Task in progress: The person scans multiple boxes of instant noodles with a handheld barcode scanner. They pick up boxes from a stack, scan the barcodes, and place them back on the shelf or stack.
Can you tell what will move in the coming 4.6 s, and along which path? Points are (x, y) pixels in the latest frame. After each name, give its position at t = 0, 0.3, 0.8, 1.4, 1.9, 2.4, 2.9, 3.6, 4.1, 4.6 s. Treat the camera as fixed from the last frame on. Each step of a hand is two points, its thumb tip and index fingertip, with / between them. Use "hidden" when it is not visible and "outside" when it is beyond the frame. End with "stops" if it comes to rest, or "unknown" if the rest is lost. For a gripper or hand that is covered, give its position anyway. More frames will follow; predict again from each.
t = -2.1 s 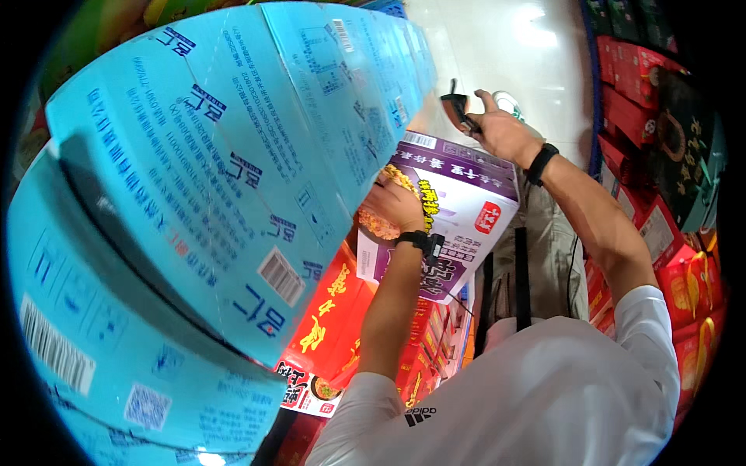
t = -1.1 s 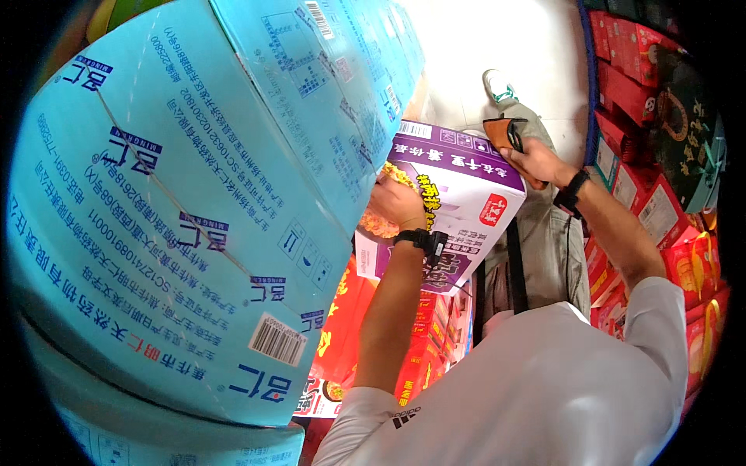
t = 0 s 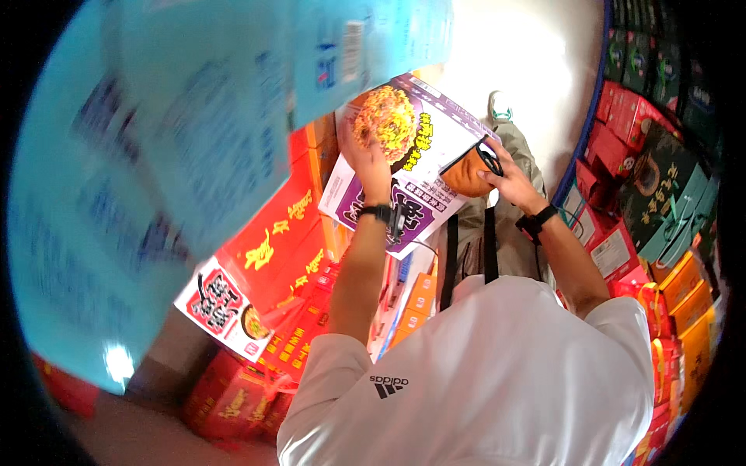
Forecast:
purple and white noodle box: (408, 163) (390, 174) (414, 155) (406, 216) (480, 287) (487, 333) (490, 334) (475, 333) (495, 327) (492, 319)
orange cloth with black trim: (472, 170) (478, 165) (505, 138) (493, 132) (478, 200) (452, 301) (425, 314) (456, 304) (505, 296) (507, 294)
left hand: (372, 139)/(348, 127) (374, 237)/(364, 233) (406, 234)/(410, 228) (404, 278)/(405, 264) (451, 335)/(451, 325) (494, 361)/(496, 351) (515, 355)/(517, 345) (482, 356)/(487, 349) (465, 347)/(469, 342) (461, 333)/(465, 331)
right hand: (481, 174)/(483, 146) (489, 161)/(493, 137) (509, 123)/(507, 132) (491, 116)/(482, 106) (451, 205)/(452, 188) (429, 312)/(430, 298) (411, 325)/(416, 314) (442, 308)/(450, 300) (492, 297)/(499, 293) (496, 295)/(503, 291)

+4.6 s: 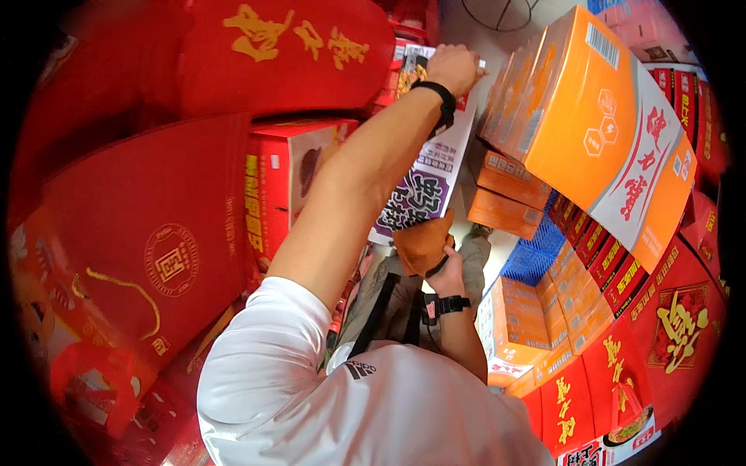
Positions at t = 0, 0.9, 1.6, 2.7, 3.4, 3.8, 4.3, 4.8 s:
purple and white noodle box: (429, 151) (438, 135) (438, 172) (441, 150) (441, 149) (438, 148) (432, 127) (432, 127)
orange cloth with black trim: (424, 245) (440, 236) (482, 355) (380, 385) (369, 375) (376, 369) (400, 368) (497, 440)
left hand: (489, 73)/(476, 64) (428, 207)/(417, 163) (407, 232)/(410, 216) (402, 214)/(431, 207) (400, 212)/(429, 203) (413, 221)/(427, 213) (460, 303)/(462, 295) (565, 397)/(569, 395)
right hand: (442, 243)/(430, 232) (462, 236)/(451, 229) (494, 363)/(488, 356) (386, 391)/(372, 389) (375, 387)/(370, 379) (381, 378)/(370, 373) (407, 376)/(396, 368) (494, 446)/(491, 439)

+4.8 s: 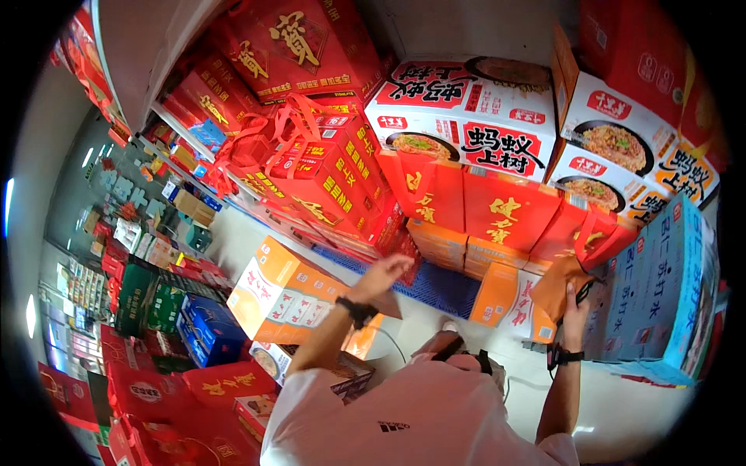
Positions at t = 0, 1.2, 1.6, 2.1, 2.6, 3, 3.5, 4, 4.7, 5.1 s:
orange cloth with black trim: (562, 287) (561, 216) (540, 197) (529, 192) (525, 190) (522, 226) (526, 219) (530, 241) (585, 268) (506, 276)
red and white noodle box: (464, 116) (464, 116) (466, 114) (467, 114) (468, 115) (468, 133) (464, 132) (462, 146) (460, 158) (460, 158)
left hand: (405, 269)/(411, 262) (423, 157)/(431, 153) (386, 137)/(385, 131) (380, 128)/(376, 126) (384, 128)/(383, 125) (378, 150)/(373, 142) (365, 134)/(366, 126) (357, 151)/(353, 142) (414, 231)/(420, 220) (469, 256)/(494, 258)
right hand: (571, 286)/(567, 295) (576, 206)/(573, 198) (554, 186)/(552, 171) (543, 176)/(549, 163) (545, 171)/(545, 168) (545, 204)/(540, 205) (550, 199)/(547, 199) (555, 228)/(556, 219) (581, 268)/(595, 272) (526, 282)/(524, 284)

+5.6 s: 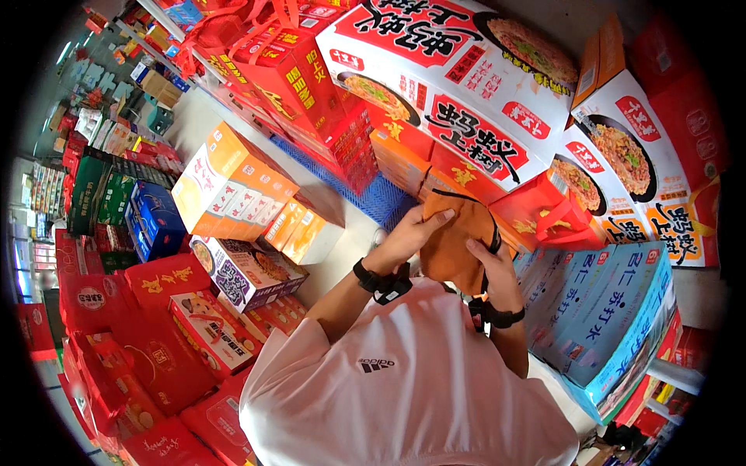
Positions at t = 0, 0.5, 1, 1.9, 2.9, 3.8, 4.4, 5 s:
orange cloth with black trim: (459, 240) (581, 216) (485, 117) (454, 105) (386, 76) (388, 9) (352, 40) outside
red and white noodle box: (449, 93) (449, 93) (453, 76) (454, 89) (454, 90) (449, 85) (475, 80) (471, 87)
left hand: (449, 215)/(458, 208) (392, 182)/(399, 171) (354, 73)/(322, 66) (334, 51)/(325, 43) (306, 58)/(338, 46) (334, 51)/(339, 47) (364, 55)/(341, 46) (369, 46)/(347, 39)
right hand: (472, 241)/(469, 225) (578, 234)/(581, 225) (480, 144)/(481, 117) (454, 144)/(447, 99) (388, 110)/(376, 71) (398, 16)/(405, 8) (373, 51)/(348, 35) outside

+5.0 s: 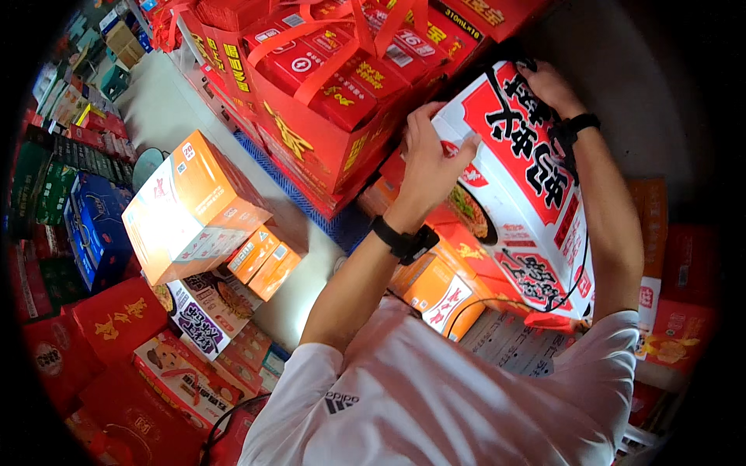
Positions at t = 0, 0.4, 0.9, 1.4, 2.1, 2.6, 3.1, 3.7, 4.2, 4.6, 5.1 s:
orange cloth with black trim: (525, 68) (463, 129) (504, 202) (561, 291) (576, 261) (576, 231) (586, 215) (587, 199) (555, 165) (544, 201) (581, 148)
red and white noodle box: (519, 186) (528, 182) (520, 173) (509, 206) (550, 207) (556, 198) (554, 194) (546, 185) (550, 202) (558, 197) (556, 195)
left hand: (477, 143)/(441, 107) (472, 170)/(419, 95) (471, 175)/(410, 87) (456, 172)/(420, 93) (523, 252)/(548, 207) (523, 250)/(546, 203) (523, 251)/(545, 202) (524, 248)/(541, 200) (540, 255)/(561, 193) (532, 253)/(559, 183) (535, 250)/(564, 179)
right hand: (523, 68)/(527, 66) (486, 156)/(473, 114) (536, 250)/(502, 198) (556, 319)/(568, 291) (576, 294)/(587, 259) (584, 253)/(592, 231) (582, 243)/(592, 227) (596, 172)/(592, 178) (549, 128)/(550, 126) (544, 233)/(548, 203) (577, 150)/(576, 155)

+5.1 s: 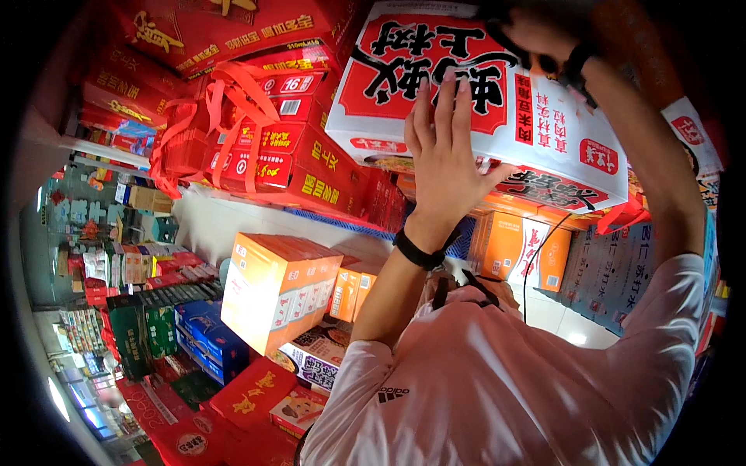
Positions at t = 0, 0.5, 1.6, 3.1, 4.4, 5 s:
orange cloth with black trim: (504, 26) (509, 40) (612, 214) (588, 232) (539, 192) (540, 187)
red and white noodle box: (478, 103) (464, 118) (510, 134) (470, 133) (465, 133) (458, 137)
left hand: (512, 167)/(458, 86) (497, 172)/(452, 102) (454, 169)/(456, 125) (307, 119)/(334, 99) (307, 120)/(337, 102) (320, 122)/(348, 105)
right hand: (499, 32)/(509, 36) (524, 60)/(526, 66) (613, 242)/(619, 217) (580, 241)/(592, 236) (501, 190)/(519, 184) (496, 185)/(523, 180)

